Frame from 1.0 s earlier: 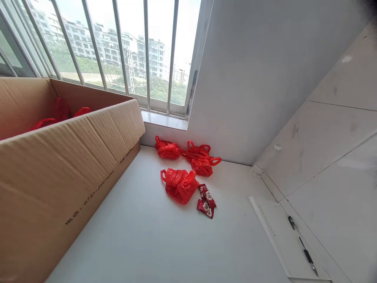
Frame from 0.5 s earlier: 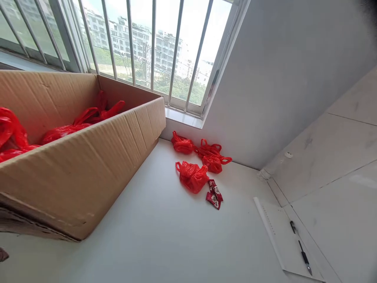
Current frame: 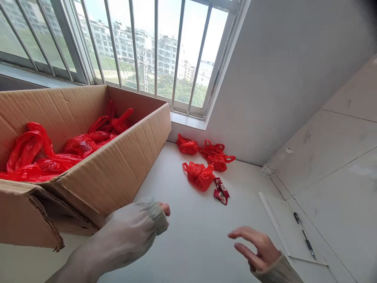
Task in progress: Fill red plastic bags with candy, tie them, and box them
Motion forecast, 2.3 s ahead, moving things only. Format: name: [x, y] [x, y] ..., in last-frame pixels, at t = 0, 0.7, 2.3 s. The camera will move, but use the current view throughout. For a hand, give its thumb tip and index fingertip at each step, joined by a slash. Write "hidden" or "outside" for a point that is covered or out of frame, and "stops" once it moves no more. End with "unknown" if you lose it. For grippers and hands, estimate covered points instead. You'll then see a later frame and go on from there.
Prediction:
red plastic bag: [199, 176] [194, 182] [191, 181]
right hand: [234, 243]/[228, 239] [200, 190]/[195, 183] [208, 184]/[206, 184]

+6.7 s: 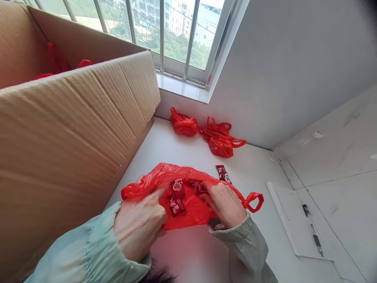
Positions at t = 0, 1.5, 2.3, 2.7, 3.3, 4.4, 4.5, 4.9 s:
red candy packet with black character: hidden [196, 190] [200, 188] [201, 182] [203, 176] [201, 179] stops
left hand: [153, 218]/[161, 221] [168, 235]/[176, 219] [189, 182]/[187, 190] [189, 178]/[186, 186] [199, 185]/[193, 180] [193, 192]/[183, 192] [192, 189]/[183, 192] [190, 185]/[192, 185]
right hand: [207, 194]/[203, 194] [192, 189]/[189, 184] [198, 196]/[196, 184] [210, 185]/[199, 177] [214, 180]/[204, 177] [211, 189]/[205, 176] [207, 193]/[203, 173] [207, 188]/[204, 176]

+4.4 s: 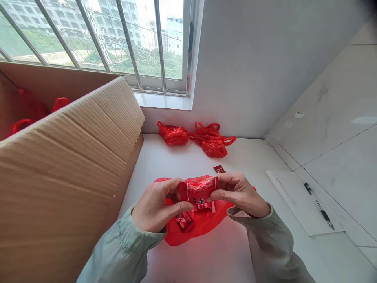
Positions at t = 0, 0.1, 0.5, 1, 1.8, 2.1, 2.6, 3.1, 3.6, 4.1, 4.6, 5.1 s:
red plastic bag: [193, 220] [193, 220] [193, 220] [193, 220] [193, 220] [193, 220] [193, 220] [193, 220] [193, 220] [193, 220] [189, 208] [188, 208]
red candy packet with black character: [199, 189] [199, 190] [198, 191] [195, 195] [208, 201] [205, 195] [198, 198] [199, 199] [198, 194] [197, 202] hidden hidden
left hand: [194, 205]/[184, 207] [192, 202]/[184, 207] [190, 198]/[192, 197] [199, 201]/[196, 194] [197, 201]/[210, 202] [199, 213]/[199, 174] [190, 195]/[197, 179] [193, 193]/[190, 201] [193, 193]/[189, 194] unknown
right hand: [209, 198]/[201, 186] [206, 202]/[199, 184] [205, 198]/[199, 187] [204, 199]/[199, 191] [209, 218]/[190, 191] [204, 207]/[196, 183] [201, 206]/[194, 191] [207, 199]/[205, 201] [207, 190]/[203, 194] [211, 196]/[208, 203] [210, 201]/[208, 198] [212, 207]/[207, 202]

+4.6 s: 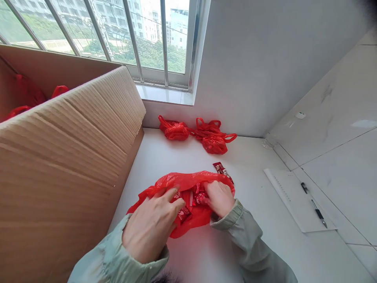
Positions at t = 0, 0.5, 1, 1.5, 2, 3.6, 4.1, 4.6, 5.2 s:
right hand: [208, 195]/[207, 193] [210, 202]/[205, 196] [206, 192]/[203, 194] [214, 193]/[210, 200] [225, 179]/[200, 181] [205, 196]/[200, 185] [204, 199]/[195, 197] [179, 214]/[179, 212] [191, 204]/[188, 200]

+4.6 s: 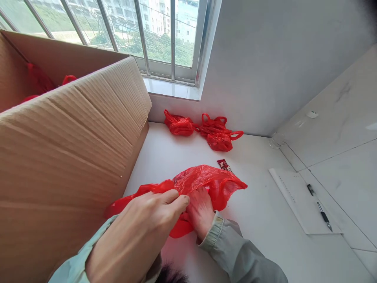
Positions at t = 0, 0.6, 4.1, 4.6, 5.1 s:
red plastic bag: [191, 193] [189, 200] [205, 217] [212, 202] [215, 200]
left hand: [166, 211]/[176, 227] [176, 198]/[187, 196] unknown
right hand: [181, 207]/[182, 205] [195, 197]/[192, 193] [195, 253]/[207, 191] [210, 177]/[213, 194] [219, 196]/[215, 165]

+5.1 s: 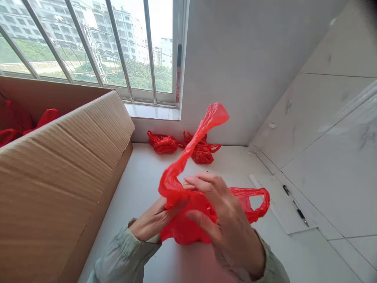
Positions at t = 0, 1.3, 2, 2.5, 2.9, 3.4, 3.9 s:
red plastic bag: [191, 214] [180, 204] [185, 216] [194, 222] [187, 225] [173, 236] [182, 227]
left hand: [190, 200]/[195, 189] [147, 169]/[144, 189] [159, 170]/[158, 185] [195, 243]/[191, 184] unknown
right hand: [190, 209]/[184, 181] [249, 165]/[243, 153] [272, 195]/[270, 192] [211, 201]/[200, 199] [185, 253]/[161, 255] [203, 211]/[192, 217] [196, 196]/[180, 189]

